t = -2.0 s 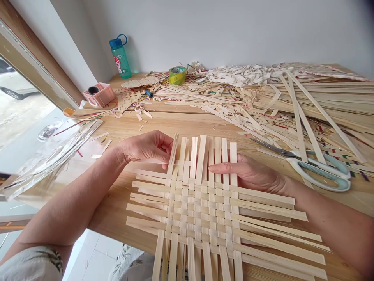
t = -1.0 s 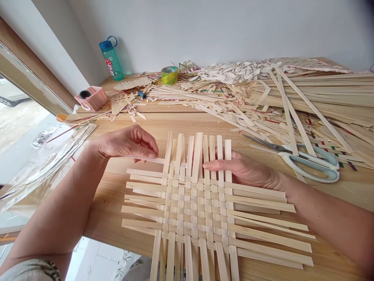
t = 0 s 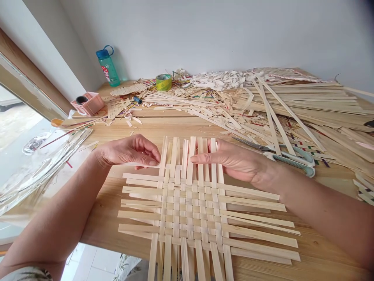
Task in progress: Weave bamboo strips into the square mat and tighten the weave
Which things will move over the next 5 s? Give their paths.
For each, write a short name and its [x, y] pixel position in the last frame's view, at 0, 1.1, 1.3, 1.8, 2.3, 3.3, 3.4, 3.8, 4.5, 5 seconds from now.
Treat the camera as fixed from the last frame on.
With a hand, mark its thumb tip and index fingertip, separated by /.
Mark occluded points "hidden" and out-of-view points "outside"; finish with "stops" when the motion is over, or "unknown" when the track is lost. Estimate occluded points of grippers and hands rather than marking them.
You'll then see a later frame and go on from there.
thin bamboo strip: [151, 165] [155, 166] [155, 168] [156, 168] [156, 169] [158, 167] [158, 167] [159, 166] [163, 167] [163, 164]
left hand: [157, 165]/[157, 166] [161, 166]/[160, 169] [163, 168]/[161, 171] [161, 168]/[158, 173] [164, 168]/[163, 171] [164, 169]/[165, 169] [164, 169]/[166, 169] [166, 169]/[165, 166] [164, 165]/[162, 166] [160, 165]/[157, 170]
right hand: [191, 161]/[184, 156] [191, 165]/[191, 163] [190, 166]/[190, 163] [196, 163]/[196, 162] [195, 161]/[192, 158] [201, 163]/[195, 163] [200, 164]/[196, 164] [201, 163]/[192, 161] [198, 159]/[195, 162] [200, 164]/[195, 163]

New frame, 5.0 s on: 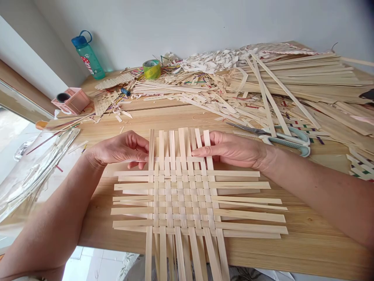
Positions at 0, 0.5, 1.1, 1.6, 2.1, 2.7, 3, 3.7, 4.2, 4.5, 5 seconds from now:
left hand: [152, 161]/[150, 166] [145, 159]/[146, 163] [144, 163]/[146, 163] [141, 161]/[145, 163] [146, 162]/[147, 164] [145, 159]/[144, 163] [143, 160]/[147, 162] [142, 161]/[148, 164] [145, 160]/[146, 162] [147, 159]/[149, 164] [152, 161]/[148, 165]
right hand: [192, 156]/[188, 155] [199, 163]/[194, 160] [194, 163]/[194, 159] [192, 165]/[193, 161] [192, 153]/[188, 160] [194, 154]/[194, 153] [196, 151]/[197, 153] [197, 152]/[193, 154] [198, 152]/[196, 155] stops

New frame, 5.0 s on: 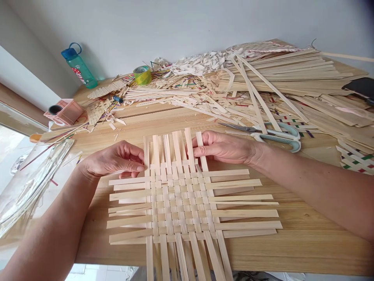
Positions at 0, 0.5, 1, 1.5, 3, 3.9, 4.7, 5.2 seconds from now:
square woven bamboo mat: [181, 204] [175, 198] [174, 200] [174, 199] [173, 203] [174, 200] [174, 196] [176, 195]
thin bamboo strip: [155, 166] [150, 164] [151, 165] [150, 164] [150, 166] [151, 165] [149, 161] [149, 161]
left hand: [146, 169]/[143, 173] [141, 168]/[138, 172] [141, 169]/[142, 171] [136, 169]/[136, 173] [139, 170]/[141, 172] [142, 169]/[144, 171] [137, 165]/[140, 170] [140, 167]/[140, 173]
right hand: [191, 155]/[190, 161] [190, 160]/[194, 167] [192, 170]/[203, 172] [195, 165]/[203, 171] [190, 168]/[178, 153] [189, 169]/[179, 156] [191, 165]/[181, 148] [191, 164]/[180, 147]

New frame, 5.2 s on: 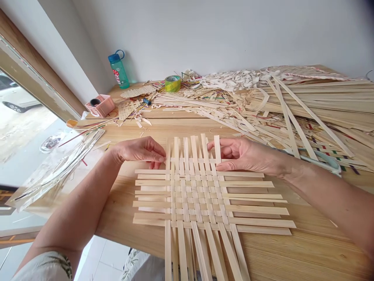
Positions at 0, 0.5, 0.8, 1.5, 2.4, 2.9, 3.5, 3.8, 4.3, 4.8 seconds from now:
square woven bamboo mat: [196, 197] [199, 197] [203, 194] [196, 181] [195, 181] stops
thin bamboo strip: [175, 160] [176, 164] [184, 160] [191, 152] [191, 154] stops
left hand: [166, 163]/[163, 169] [169, 167]/[162, 173] [168, 157]/[167, 162] [196, 177]/[205, 165] [201, 181]/[192, 159] [203, 181]/[192, 157] [199, 173]/[193, 158] [197, 172]/[193, 161] [189, 164]/[193, 162] [188, 165]/[192, 163]
right hand: [218, 171]/[206, 153] [222, 176]/[203, 150] [220, 165]/[207, 152] [230, 159]/[222, 160] unknown

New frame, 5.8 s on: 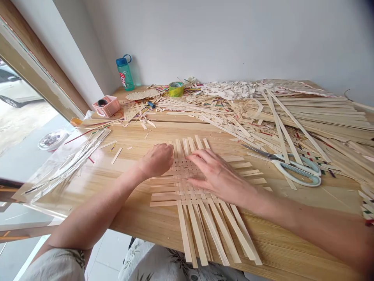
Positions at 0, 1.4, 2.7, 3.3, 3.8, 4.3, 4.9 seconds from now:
square woven bamboo mat: [198, 178] [196, 180] [194, 178] [185, 182] stops
thin bamboo strip: [188, 159] [186, 162] hidden [190, 163] [194, 162] stops
left hand: [170, 157]/[169, 158] [169, 164]/[167, 168] [181, 167]/[183, 160] [197, 176]/[198, 171] [194, 171]/[195, 164] stops
right hand: [188, 177]/[185, 162] [175, 177]/[181, 158] [195, 154]/[189, 148] [215, 162]/[220, 168] [214, 162]/[223, 169] [217, 165]/[228, 171] [216, 163]/[222, 171]

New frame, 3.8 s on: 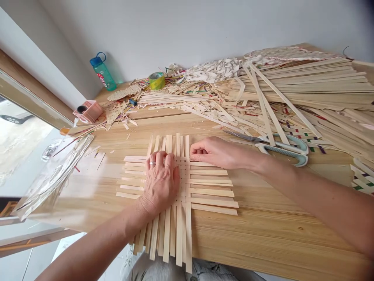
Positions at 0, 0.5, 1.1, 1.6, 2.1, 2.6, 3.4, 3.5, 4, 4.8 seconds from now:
square woven bamboo mat: [167, 180] [168, 181] [167, 180] [167, 180] [166, 176] stops
thin bamboo strip: [172, 159] [173, 159] [172, 159] [171, 158] [167, 158] [165, 156] [165, 156] stops
left hand: [174, 168]/[175, 160] [174, 166]/[177, 159] [173, 166]/[177, 159] [172, 166]/[174, 156] [154, 164]/[159, 158] [153, 162]/[155, 155] [156, 161]/[158, 157] [156, 160]/[158, 157] [155, 158]/[157, 157] [158, 160]/[168, 156]
right hand: [192, 156]/[201, 162] [194, 159]/[206, 164] [193, 158]/[200, 164] [191, 158]/[197, 162] [174, 172]/[171, 161] [163, 173]/[166, 157] [164, 172]/[166, 157] [163, 173]/[166, 157] [162, 174]/[166, 158] [170, 170]/[172, 157]

